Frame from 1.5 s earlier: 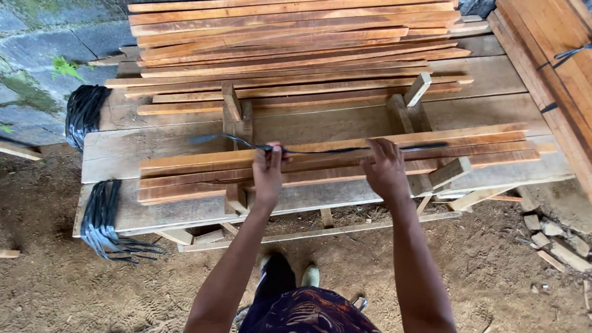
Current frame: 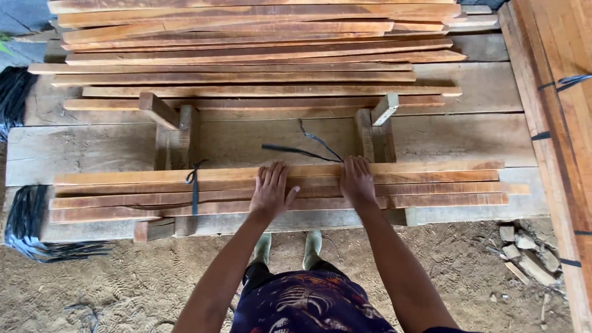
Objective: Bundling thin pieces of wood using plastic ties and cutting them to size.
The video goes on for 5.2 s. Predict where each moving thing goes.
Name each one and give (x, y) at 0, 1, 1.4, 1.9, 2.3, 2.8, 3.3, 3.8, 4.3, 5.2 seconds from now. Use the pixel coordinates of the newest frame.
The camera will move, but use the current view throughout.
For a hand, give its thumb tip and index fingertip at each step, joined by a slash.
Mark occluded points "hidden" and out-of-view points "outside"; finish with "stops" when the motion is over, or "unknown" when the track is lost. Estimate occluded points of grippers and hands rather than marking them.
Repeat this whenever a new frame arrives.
black plastic tie strip: (338, 160) (339, 158) (337, 157) (340, 143) (328, 150) (325, 148) (328, 151) (349, 171) (352, 183) (367, 178)
left hand: (298, 188)/(287, 166) (328, 212)/(321, 172) (326, 212)/(326, 191) (324, 232)/(333, 220) (332, 213)/(327, 208) (335, 197)/(331, 192) (334, 208)/(333, 206) (341, 217)/(347, 216) (343, 221)/(347, 219) (362, 194)/(361, 192)
right hand: (342, 164)/(346, 166) (345, 160)/(345, 160) (345, 154)/(345, 154) (341, 143)/(341, 143) (337, 160)/(343, 169) (327, 162)/(338, 170) (330, 157)/(336, 164) (342, 159)/(348, 158) (357, 204)/(360, 186) (371, 160)/(357, 154)

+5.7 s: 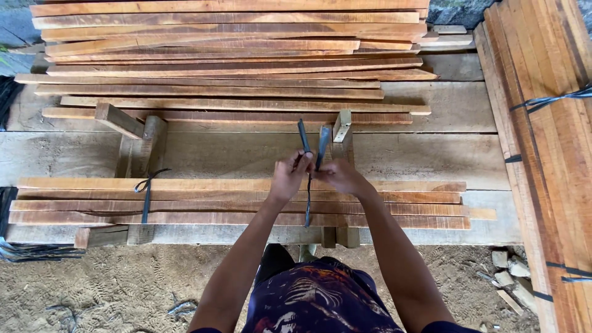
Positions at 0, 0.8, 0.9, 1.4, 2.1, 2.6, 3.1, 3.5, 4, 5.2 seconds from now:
left hand: (310, 154)/(316, 156) (305, 149)/(305, 148) (305, 149)/(304, 146) (302, 168)/(297, 166) (311, 178)/(316, 181) (311, 168)/(314, 171) (297, 172)/(306, 174) (279, 184)/(282, 187) (294, 156)/(302, 164) (291, 176)/(295, 189)
right hand: (315, 176)/(321, 186) (315, 169)/(310, 173) (311, 174)/(307, 176) (324, 157)/(322, 162) (326, 178)/(326, 179) (323, 170)/(316, 166) (321, 172)/(318, 167) (333, 161)/(334, 160) (313, 146)/(308, 152) (290, 153)/(299, 164)

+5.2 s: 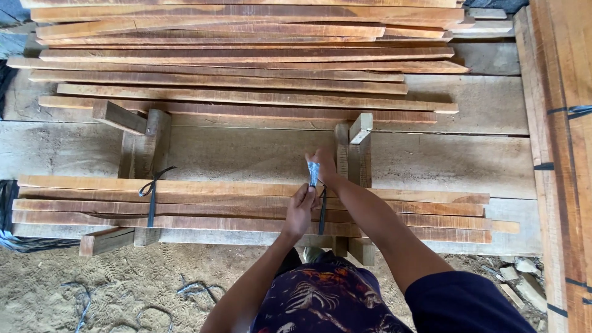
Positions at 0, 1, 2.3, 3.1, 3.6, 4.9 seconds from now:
left hand: (310, 186)/(314, 200) (315, 201)/(312, 191) (309, 190)/(315, 199) (309, 189)/(309, 207) (315, 196)/(324, 202) (317, 193)/(323, 200)
right hand: (306, 153)/(315, 165) (308, 149)/(308, 158) (302, 159)/(307, 169) (306, 155)/(312, 166) (303, 167)/(309, 174) (302, 166)/(308, 175)

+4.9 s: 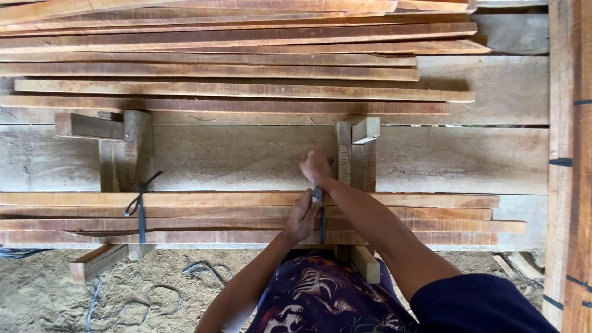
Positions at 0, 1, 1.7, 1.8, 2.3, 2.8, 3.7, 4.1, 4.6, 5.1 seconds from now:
black plastic tie strip: (321, 201) (319, 198) (319, 192) (318, 191) (316, 185) (324, 196) (321, 191) stops
left hand: (316, 197)/(322, 203) (307, 164)/(306, 178) (316, 187)/(307, 185) (315, 184)/(311, 183) (310, 175)/(307, 178) (328, 185)/(323, 183) (323, 184)/(323, 180) (323, 181)/(320, 184) (324, 194)/(323, 186) (320, 185)/(311, 181)
right hand: (299, 160)/(306, 167) (329, 203)/(326, 201) (326, 197)/(318, 190) (326, 197)/(320, 190) (336, 189)/(327, 175) (351, 203)/(335, 196) (318, 172)/(323, 165) (326, 189)/(324, 181) stops

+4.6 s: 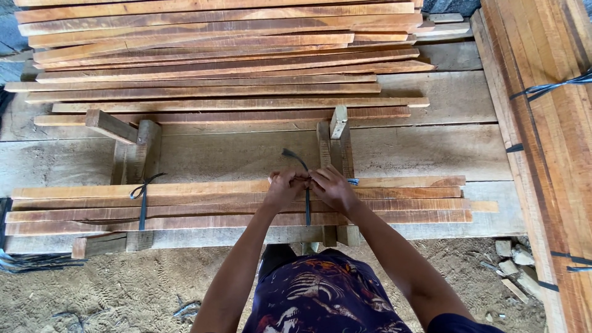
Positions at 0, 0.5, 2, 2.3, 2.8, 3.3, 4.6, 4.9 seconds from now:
left hand: (308, 184)/(307, 178) (305, 181)/(297, 177) (308, 184)/(303, 182) (306, 185)/(303, 186) (307, 192)/(304, 197) (306, 193)/(304, 198) (259, 208)/(262, 187) (198, 203)/(197, 181)
right hand: (312, 181)/(308, 173) (309, 177)/(308, 172) (307, 168)/(311, 181) (308, 173)/(310, 174) (303, 158)/(306, 156) (301, 160)/(302, 158) (300, 174)/(305, 166) (297, 195)/(306, 176)

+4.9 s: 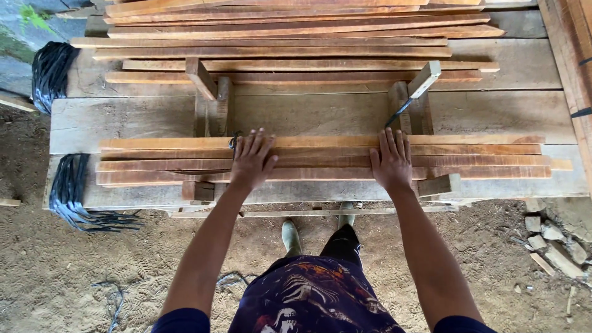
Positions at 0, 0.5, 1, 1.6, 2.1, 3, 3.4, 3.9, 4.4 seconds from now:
bundle of thin wooden slats: (327, 158) (327, 158) (327, 158) (328, 137) (323, 130) (327, 125) (327, 127) (330, 124) (323, 124)
black plastic tie strip: (389, 128) (389, 128) (389, 128) (398, 110) (402, 113) (408, 118) stops
left hand: (277, 157)/(273, 137) (261, 182)/(269, 149) (256, 171)/(274, 145) (249, 150)/(265, 127) (257, 143)/(247, 119) (287, 139)/(283, 113) (289, 140)/(283, 116) (289, 138)/(282, 115) (264, 138)/(259, 112)
right hand: (372, 150)/(382, 131) (365, 181)/(379, 145) (383, 176)/(381, 141) (400, 149)/(385, 126) (373, 144)/(389, 115) (344, 137)/(351, 114) (341, 137)/(356, 116) (342, 133)/(359, 115) (344, 133)/(356, 111)

